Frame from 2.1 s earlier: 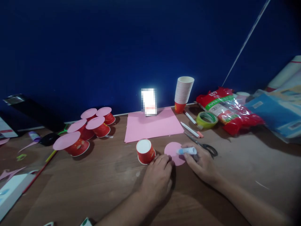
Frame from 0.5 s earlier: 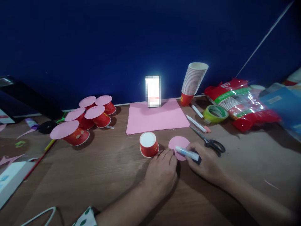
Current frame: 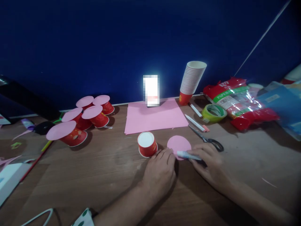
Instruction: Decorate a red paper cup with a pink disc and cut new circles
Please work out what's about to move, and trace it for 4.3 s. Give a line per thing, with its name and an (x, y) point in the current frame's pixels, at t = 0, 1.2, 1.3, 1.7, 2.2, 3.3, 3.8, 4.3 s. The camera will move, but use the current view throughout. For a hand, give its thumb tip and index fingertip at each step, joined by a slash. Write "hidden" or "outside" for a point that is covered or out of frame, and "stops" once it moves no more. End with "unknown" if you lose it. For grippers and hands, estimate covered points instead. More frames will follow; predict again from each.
white and blue glue stick: (188, 156) (187, 154) (187, 155) (188, 157) (180, 152) (189, 144) (190, 148) (187, 150)
left hand: (172, 163)/(176, 154) (172, 162)/(176, 151) (172, 162)/(177, 152) (168, 163)/(175, 150) (169, 162)/(174, 151) (171, 164)/(175, 161) (171, 165)/(176, 158) (171, 166)/(174, 160)
right hand: (194, 157)/(188, 153) (194, 154)/(185, 152) (195, 155)/(186, 154) (193, 158)/(185, 157) (180, 153)/(178, 153) (188, 143)/(187, 140) (187, 148)/(186, 143) (185, 150)/(183, 149)

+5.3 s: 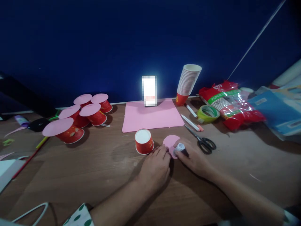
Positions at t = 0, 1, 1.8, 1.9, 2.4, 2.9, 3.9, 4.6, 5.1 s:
white and blue glue stick: (179, 149) (182, 143) (180, 150) (181, 149) (179, 147) (181, 149) (184, 144) (197, 141) (196, 130)
right hand: (177, 150)/(176, 151) (182, 144)/(180, 142) (177, 153)/(176, 153) (179, 152)/(178, 154) (176, 149)/(175, 149) (178, 151)/(175, 151) (179, 145)/(178, 143) (187, 143)/(186, 142) (192, 132)/(193, 133)

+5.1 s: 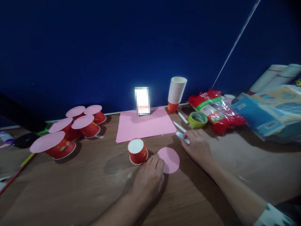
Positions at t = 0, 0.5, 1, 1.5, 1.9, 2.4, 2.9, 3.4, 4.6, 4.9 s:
pink paper disc: (168, 160) (168, 160) (169, 165) (177, 157) (173, 156) (167, 154) (168, 154) (168, 153) (167, 154) (169, 157)
left hand: (159, 169)/(164, 165) (160, 168)/(162, 154) (161, 168)/(162, 151) (166, 160)/(164, 153) (164, 158)/(164, 157) (163, 157)/(164, 156) (164, 156)/(164, 155) (164, 156)/(164, 155) (167, 161)/(164, 153) (171, 164)/(165, 153)
right hand: (183, 138)/(185, 139) (173, 152)/(175, 150) (176, 152)/(175, 154) (179, 145)/(176, 142) (176, 161)/(169, 154) (170, 158)/(165, 154) (168, 156)/(165, 152) (167, 157)/(164, 152) (166, 158)/(165, 152) (168, 157)/(167, 148)

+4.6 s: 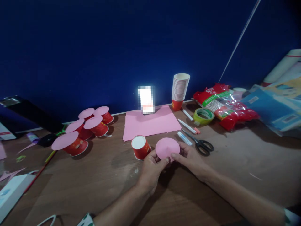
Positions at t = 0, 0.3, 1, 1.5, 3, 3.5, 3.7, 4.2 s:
pink paper disc: (167, 149) (170, 151) (170, 153) (167, 154) (172, 166) (173, 167) (172, 166) (173, 169)
left hand: (172, 157)/(168, 150) (175, 160)/(169, 150) (172, 157)/(166, 145) (169, 156)/(160, 143) (172, 160)/(167, 151) stops
right hand: (170, 154)/(170, 148) (171, 153)/(171, 145) (171, 157)/(170, 147) (170, 161)/(168, 147) (177, 158)/(173, 143) (174, 160)/(171, 145) (173, 159)/(172, 145) (172, 160)/(171, 149)

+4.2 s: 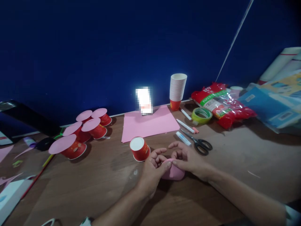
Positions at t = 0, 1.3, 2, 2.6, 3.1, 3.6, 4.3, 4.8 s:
pink paper disc: (172, 169) (171, 169) (171, 168) (169, 166) (168, 164) (168, 165) stops
black-handled scissors: (196, 143) (196, 143) (196, 143) (196, 143) (196, 143) (197, 142) (180, 150) (183, 163)
left hand: (172, 160)/(166, 151) (174, 163)/(165, 149) (171, 161)/(164, 148) (171, 162)/(168, 158) (168, 159)/(166, 155) (168, 158)/(166, 156) (166, 156)/(166, 159) (166, 156)/(167, 159)
right hand: (171, 161)/(169, 149) (171, 160)/(170, 149) (171, 159)/(169, 149) (172, 156)/(170, 148) (202, 144)/(201, 140) (206, 145)/(201, 140) (181, 159)/(176, 151) (191, 173)/(181, 168)

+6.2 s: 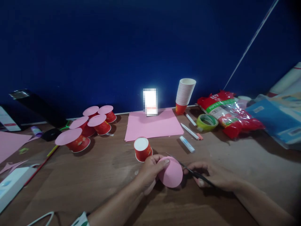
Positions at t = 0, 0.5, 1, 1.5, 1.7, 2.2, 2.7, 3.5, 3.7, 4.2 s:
right hand: (194, 184)/(185, 177) (195, 183)/(184, 175) (195, 183)/(184, 175) (194, 183)/(185, 176) (195, 183)/(185, 176) (195, 183)/(186, 177) (195, 184)/(187, 179) (197, 186)/(190, 181) stops

